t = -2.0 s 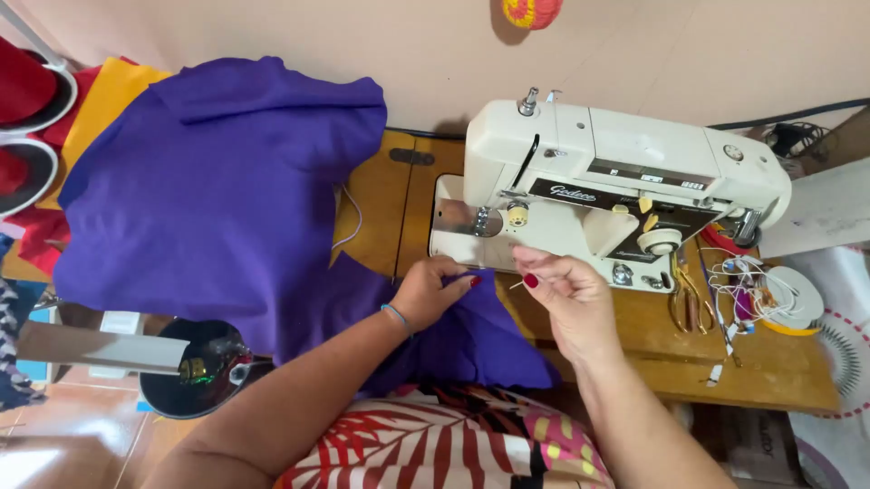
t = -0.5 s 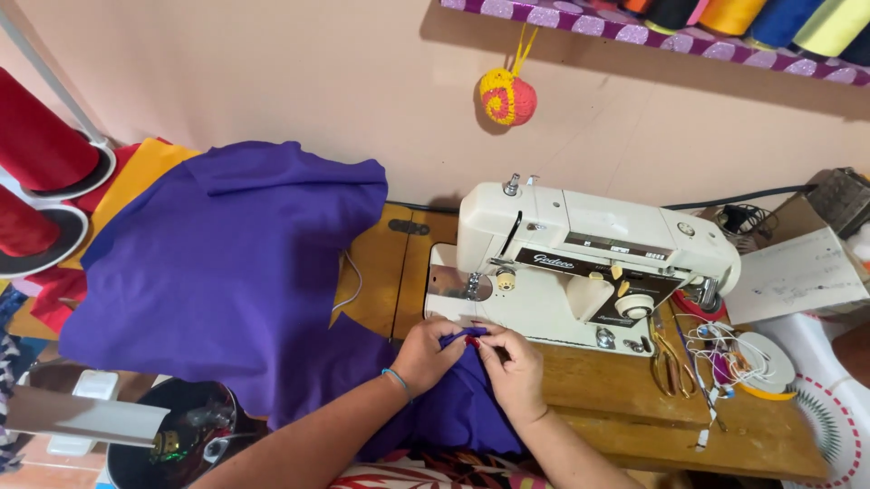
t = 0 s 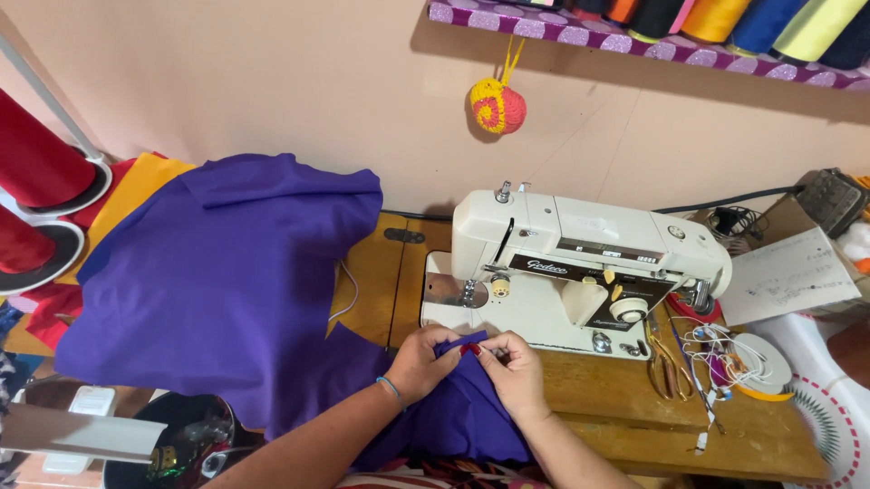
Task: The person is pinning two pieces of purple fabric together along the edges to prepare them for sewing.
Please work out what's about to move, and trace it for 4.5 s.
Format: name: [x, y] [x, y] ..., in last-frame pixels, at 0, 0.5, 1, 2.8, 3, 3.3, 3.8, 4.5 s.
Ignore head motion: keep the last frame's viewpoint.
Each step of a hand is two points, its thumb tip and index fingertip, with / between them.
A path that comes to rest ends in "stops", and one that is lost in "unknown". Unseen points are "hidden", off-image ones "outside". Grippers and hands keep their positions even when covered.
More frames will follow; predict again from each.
long folded purple fabric piece: [455, 412] [461, 413] [459, 413] [468, 394] [471, 391] [467, 384] [454, 394] [452, 396]
sewing pin: [473, 348] [476, 344] [477, 343] [529, 314] [529, 314] [529, 314] hidden hidden
left hand: [461, 349]/[460, 352] [468, 353]/[468, 356] [463, 348]/[475, 352] [445, 335]/[438, 332] stops
right hand: [478, 349]/[482, 349] [479, 348]/[484, 334] [484, 351]/[484, 336] outside unknown

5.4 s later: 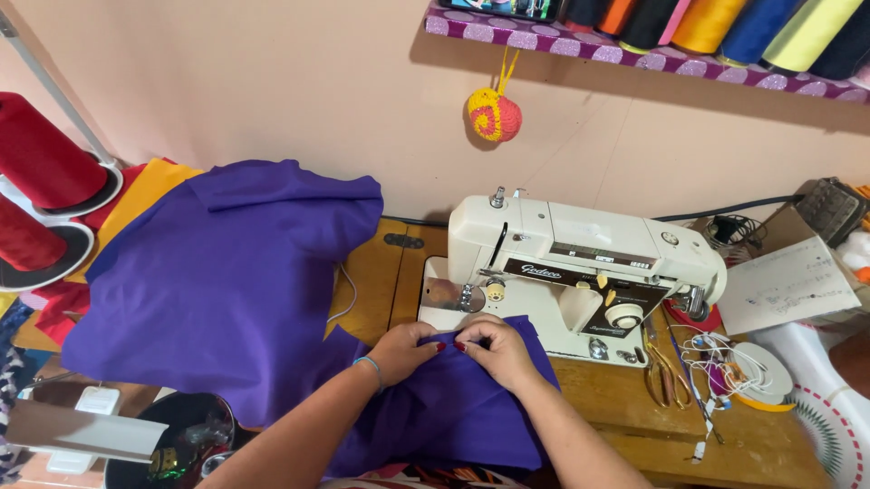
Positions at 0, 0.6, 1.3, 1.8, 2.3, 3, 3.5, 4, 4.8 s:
long folded purple fabric piece: [446, 405] [442, 405] [465, 386] [465, 381] [460, 379] [464, 376] [466, 388] [464, 404] [457, 399]
left hand: [439, 344]/[444, 341] [434, 347]/[444, 345] [433, 350]/[432, 354] [433, 350]/[438, 349] [432, 350]/[435, 352] [432, 348]/[427, 353] [435, 347]/[439, 341] [431, 345]/[438, 338] [434, 344]/[443, 335]
right hand: [458, 345]/[457, 339] [454, 349]/[454, 341] [502, 103]/[499, 94] [500, 97]/[500, 93] [490, 94]/[486, 89] [481, 101]/[482, 98] unknown

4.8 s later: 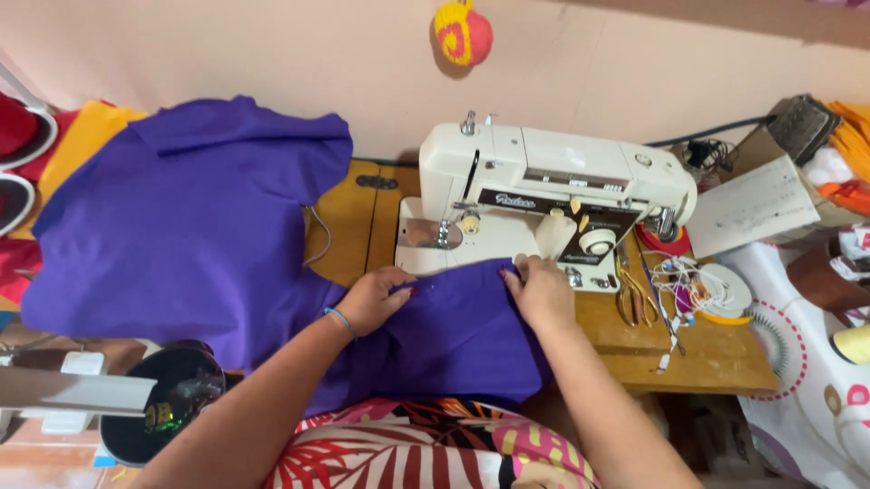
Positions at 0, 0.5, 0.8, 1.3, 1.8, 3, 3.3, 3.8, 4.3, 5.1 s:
long folded purple fabric piece: [435, 340] [460, 338] [498, 340] [548, 340] [495, 350] [482, 348] [488, 343] [495, 350] [520, 344] [514, 344]
left hand: [410, 288]/[418, 279] [425, 292]/[431, 284] [434, 304]/[424, 312] [381, 344]/[396, 313] [331, 325]/[331, 317] [336, 345]/[353, 341] [343, 347]/[356, 352] [420, 333]/[398, 313] [439, 335]/[412, 339] [428, 353]/[425, 349]
right hand: [506, 274]/[522, 271] [561, 257]/[558, 258] [637, 246]/[636, 252] [764, 247]/[765, 256] [648, 260]/[652, 268] [498, 300]/[503, 291] [500, 302]/[508, 297] [498, 313]/[507, 298] [513, 302]/[518, 297] [534, 270]/[535, 285]

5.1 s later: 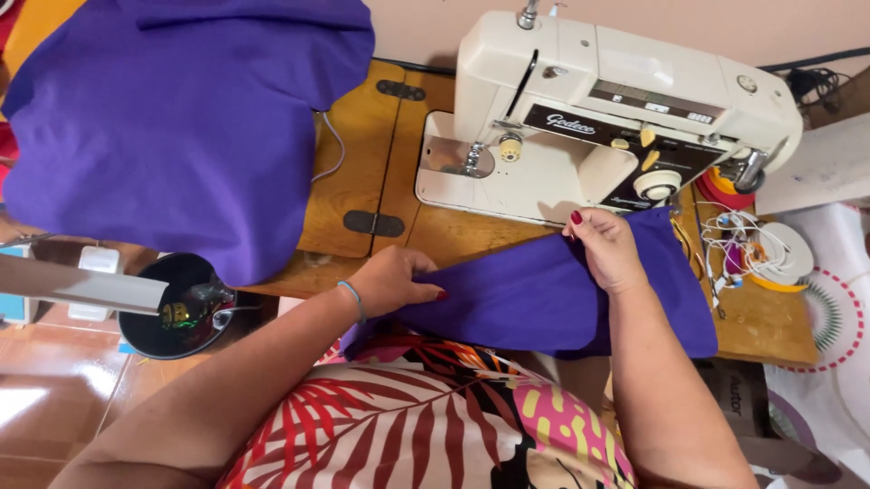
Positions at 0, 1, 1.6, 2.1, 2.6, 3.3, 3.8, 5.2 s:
long folded purple fabric piece: [537, 292] [520, 288] [517, 295] [516, 302] [516, 303] [518, 301] [516, 302] [526, 300]
left hand: [442, 293]/[438, 287] [427, 272]/[425, 282] [426, 281]/[426, 280] [426, 285]/[433, 280] [433, 290]/[440, 281] [432, 285]/[448, 271] [438, 281]/[452, 272] [365, 255]/[365, 247]
right hand: [572, 213]/[569, 230] [565, 199]/[560, 194] [488, 230]/[491, 226] [466, 264]/[468, 259] [464, 272]/[468, 267] [468, 276]/[474, 268] [447, 261]/[448, 256] [490, 230]/[505, 229]

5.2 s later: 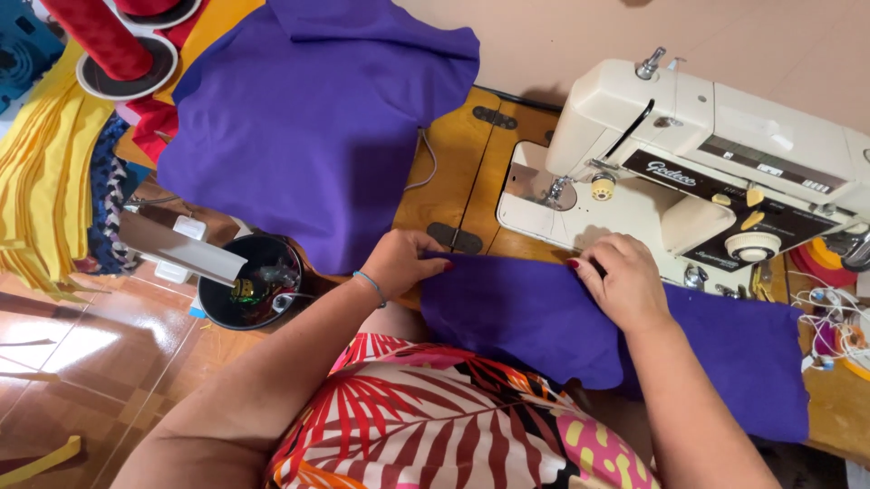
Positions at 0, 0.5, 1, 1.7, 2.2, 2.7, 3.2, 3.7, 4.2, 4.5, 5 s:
long folded purple fabric piece: [598, 337] [608, 335] [608, 334] [613, 341] [611, 340] [618, 343] [624, 345] [625, 353] stops
left hand: [443, 266]/[444, 258] [446, 270]/[446, 261] [448, 270]/[448, 262] [448, 267]/[449, 258] [448, 267]/[450, 258] [445, 267]/[447, 263] [446, 265]/[448, 262] [452, 275]/[456, 268] [458, 278]/[447, 263] [458, 277]/[450, 260] [457, 276]/[464, 253]

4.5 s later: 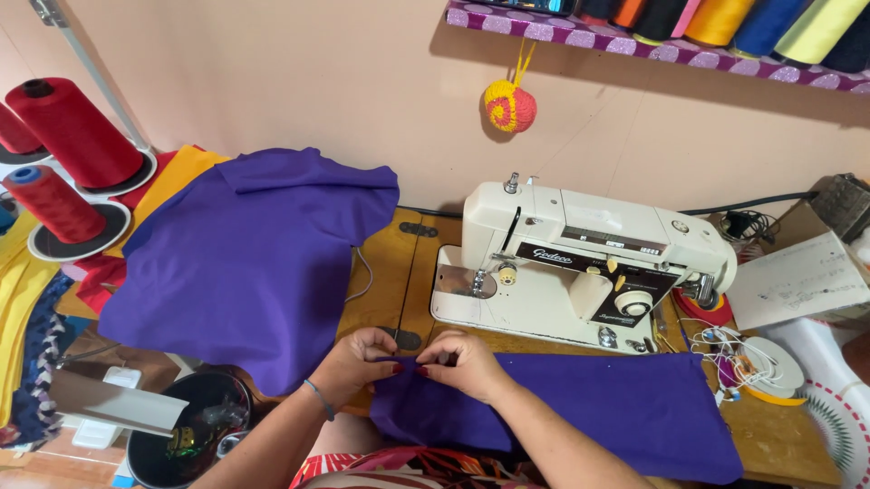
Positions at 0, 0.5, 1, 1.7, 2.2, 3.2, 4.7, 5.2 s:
long folded purple fabric piece: [557, 407] [559, 407] [557, 406] [530, 397] [526, 395] [381, 359] [332, 339] [347, 325]
left hand: [402, 367]/[392, 352] [400, 366]/[403, 344] [416, 366]/[409, 360] [402, 356]/[399, 358] [401, 357]/[399, 357] [386, 282]/[391, 264] [459, 331]/[459, 313] [479, 345]/[488, 325]
right hand: [420, 369]/[419, 362] [423, 363]/[429, 352] [425, 359]/[431, 351] [702, 386]/[717, 382] [686, 384]/[713, 387] [522, 357]/[534, 342] [533, 351]/[537, 336] [593, 396]/[599, 399]

